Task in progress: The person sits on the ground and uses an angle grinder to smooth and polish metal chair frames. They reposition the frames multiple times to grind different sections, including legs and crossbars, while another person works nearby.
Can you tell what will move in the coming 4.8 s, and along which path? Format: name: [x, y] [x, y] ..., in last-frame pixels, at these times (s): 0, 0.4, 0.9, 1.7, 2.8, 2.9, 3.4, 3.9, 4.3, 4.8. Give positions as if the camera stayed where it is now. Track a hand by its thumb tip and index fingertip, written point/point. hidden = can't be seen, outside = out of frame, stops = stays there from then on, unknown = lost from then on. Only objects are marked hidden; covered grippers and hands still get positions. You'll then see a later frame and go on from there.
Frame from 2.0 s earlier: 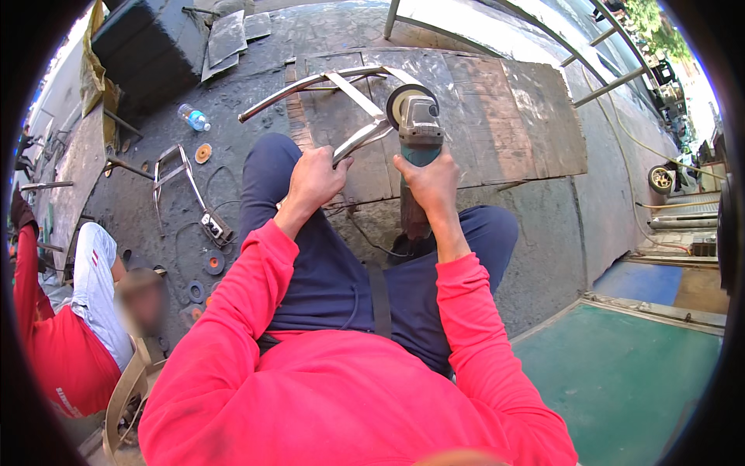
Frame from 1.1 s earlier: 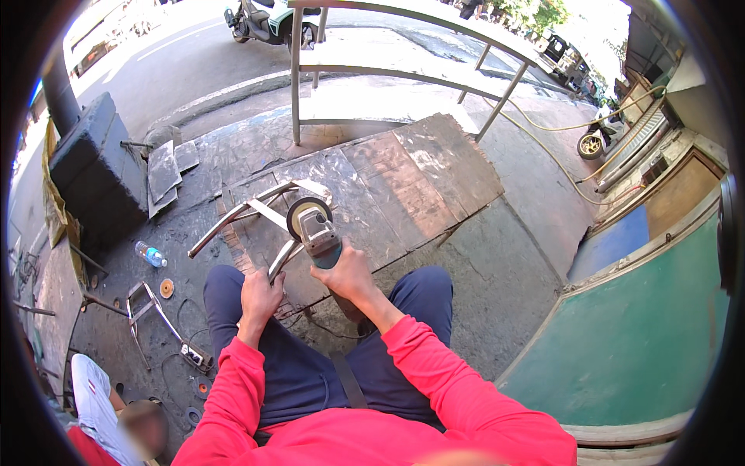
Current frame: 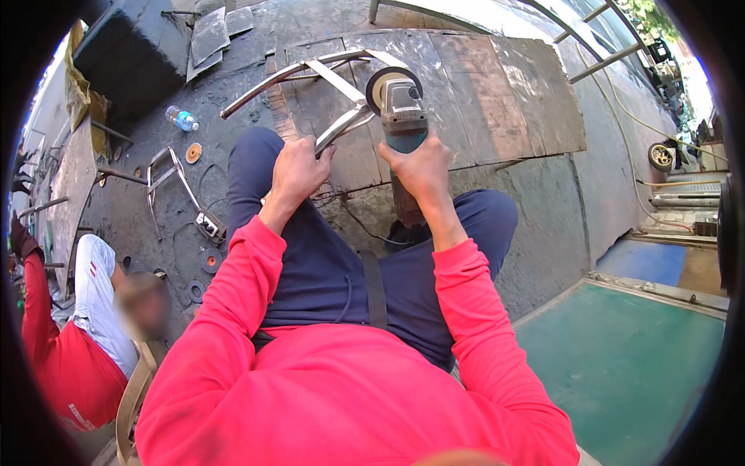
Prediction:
teal and silver angle grinder: [406, 135] [403, 134] [402, 128] [402, 141] [405, 150] [403, 151] [405, 153] stops
left hand: [330, 149]/[316, 149] [330, 149]/[316, 149] [334, 148]/[315, 152] [338, 158]/[320, 161] [344, 157]/[322, 161] stops
right hand: [384, 144]/[412, 130] [382, 143]/[411, 131] [380, 140]/[411, 125] [383, 154]/[409, 138] [384, 162]/[413, 146] stops

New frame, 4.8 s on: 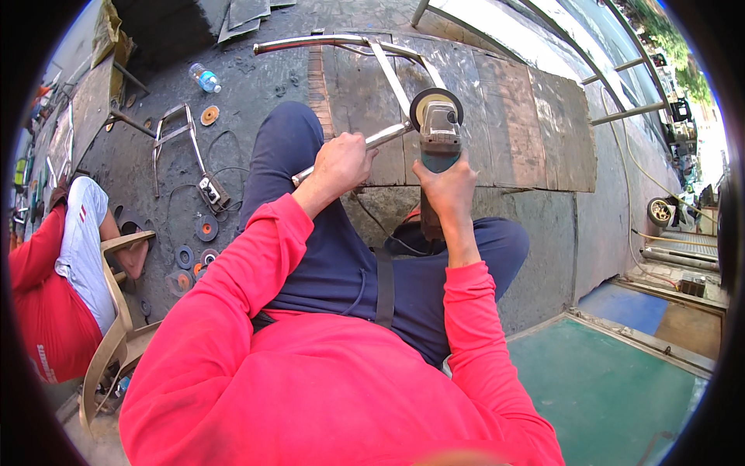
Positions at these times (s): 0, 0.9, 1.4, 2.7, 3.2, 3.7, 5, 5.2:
left hand: [376, 154]/[354, 152] [375, 152]/[353, 152] [375, 152]/[353, 151] [375, 153]/[353, 151] [370, 147]/[358, 143] [356, 138]/[344, 135] [361, 141]/[346, 140] [362, 140]/[347, 140]

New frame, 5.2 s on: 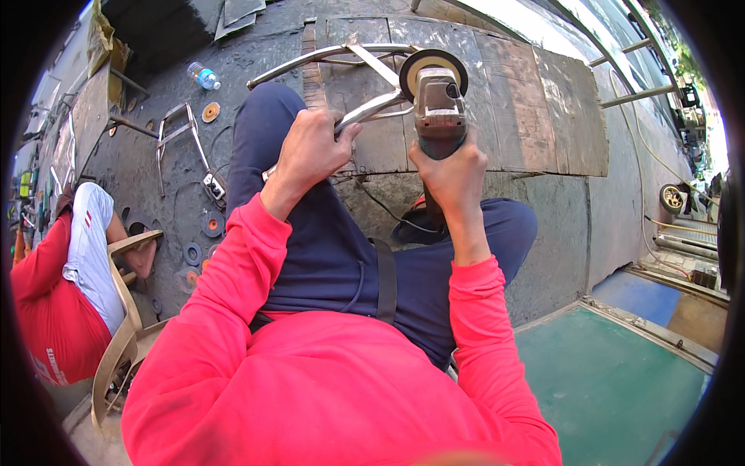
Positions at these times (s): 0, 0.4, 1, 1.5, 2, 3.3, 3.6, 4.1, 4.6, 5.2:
left hand: [357, 127]/[342, 127] [357, 129]/[341, 128] [358, 129]/[343, 126] [360, 128]/[346, 124] [358, 129]/[344, 126] [356, 130]/[344, 125] [357, 130]/[344, 125] [361, 140]/[345, 144] [359, 133]/[347, 130] [359, 138]/[344, 141]

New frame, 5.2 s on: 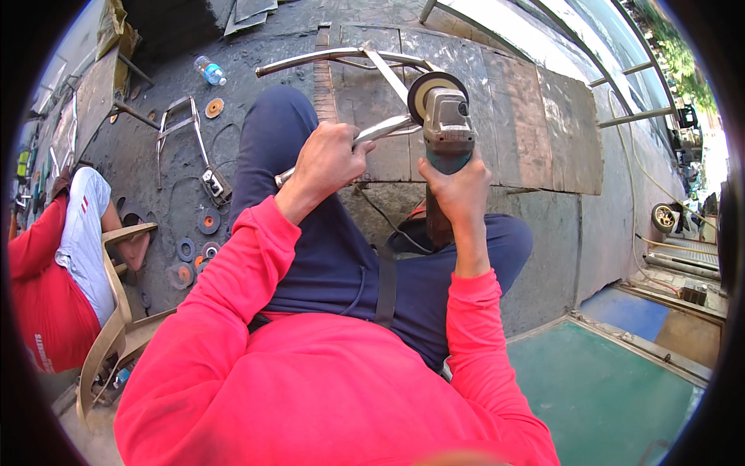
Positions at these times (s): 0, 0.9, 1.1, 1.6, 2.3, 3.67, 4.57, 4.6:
teal and silver angle grinder: [448, 154] [448, 159] [447, 162] [450, 155] [445, 147] [471, 151] [450, 157] [447, 158]
left hand: [368, 145]/[353, 147] [368, 154]/[358, 151] [370, 152]/[352, 154] [368, 139]/[357, 135] [368, 138]/[358, 132] [366, 136]/[356, 131] [359, 141]/[346, 133] [359, 141]/[347, 134]
right hand: [425, 159]/[453, 146] [422, 166]/[450, 154] [423, 168]/[451, 155] [427, 159]/[454, 148] [422, 152]/[454, 143] [445, 152]/[463, 145] [425, 160]/[452, 148] [424, 161]/[451, 148]

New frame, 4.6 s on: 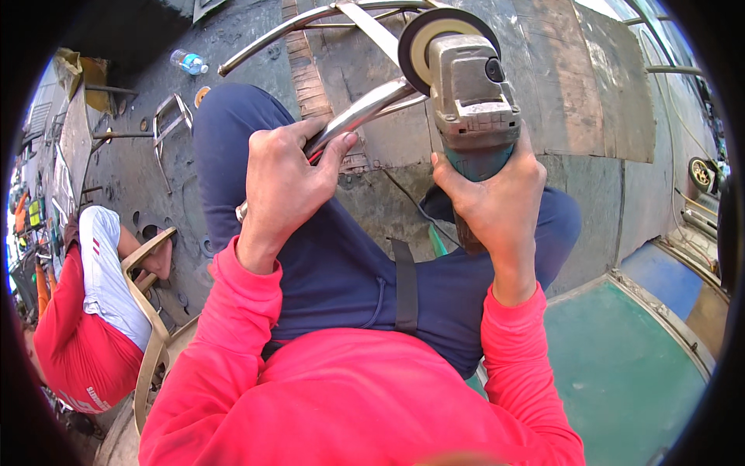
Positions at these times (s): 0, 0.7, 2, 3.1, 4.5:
teal and silver angle grinder: [477, 146] [485, 140] [484, 144] [487, 134] [474, 122]
left hand: [349, 135]/[332, 125] [353, 136]/[334, 128] [351, 137]/[331, 129] [354, 131]/[336, 129] [371, 124]/[356, 118]
right hand: [444, 153]/[482, 129] [444, 151]/[475, 124] [447, 158]/[475, 124] [451, 145]/[484, 119] [448, 135]/[479, 110]

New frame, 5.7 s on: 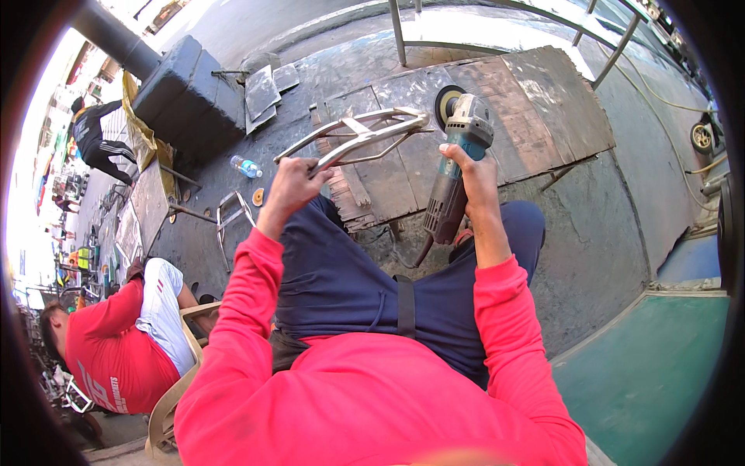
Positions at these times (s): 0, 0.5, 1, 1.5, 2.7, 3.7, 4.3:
teal and silver angle grinder: [462, 155] [466, 160] [460, 159] [451, 162] [443, 166] stops
curved steel tube frame with flat crossbars: [357, 129] [354, 114] [372, 99] [378, 101] [358, 106] [355, 109] [355, 111]
left hand: [332, 174]/[322, 167] [312, 107]/[309, 96] [337, 79]/[339, 75] [345, 85]/[344, 79] [336, 100]/[325, 94] [333, 104]/[321, 103] [338, 110]/[326, 106]
right hand: [446, 149]/[451, 150] [446, 161]/[453, 155] [439, 163]/[449, 151] [428, 168]/[440, 156] [421, 171]/[432, 162] stops

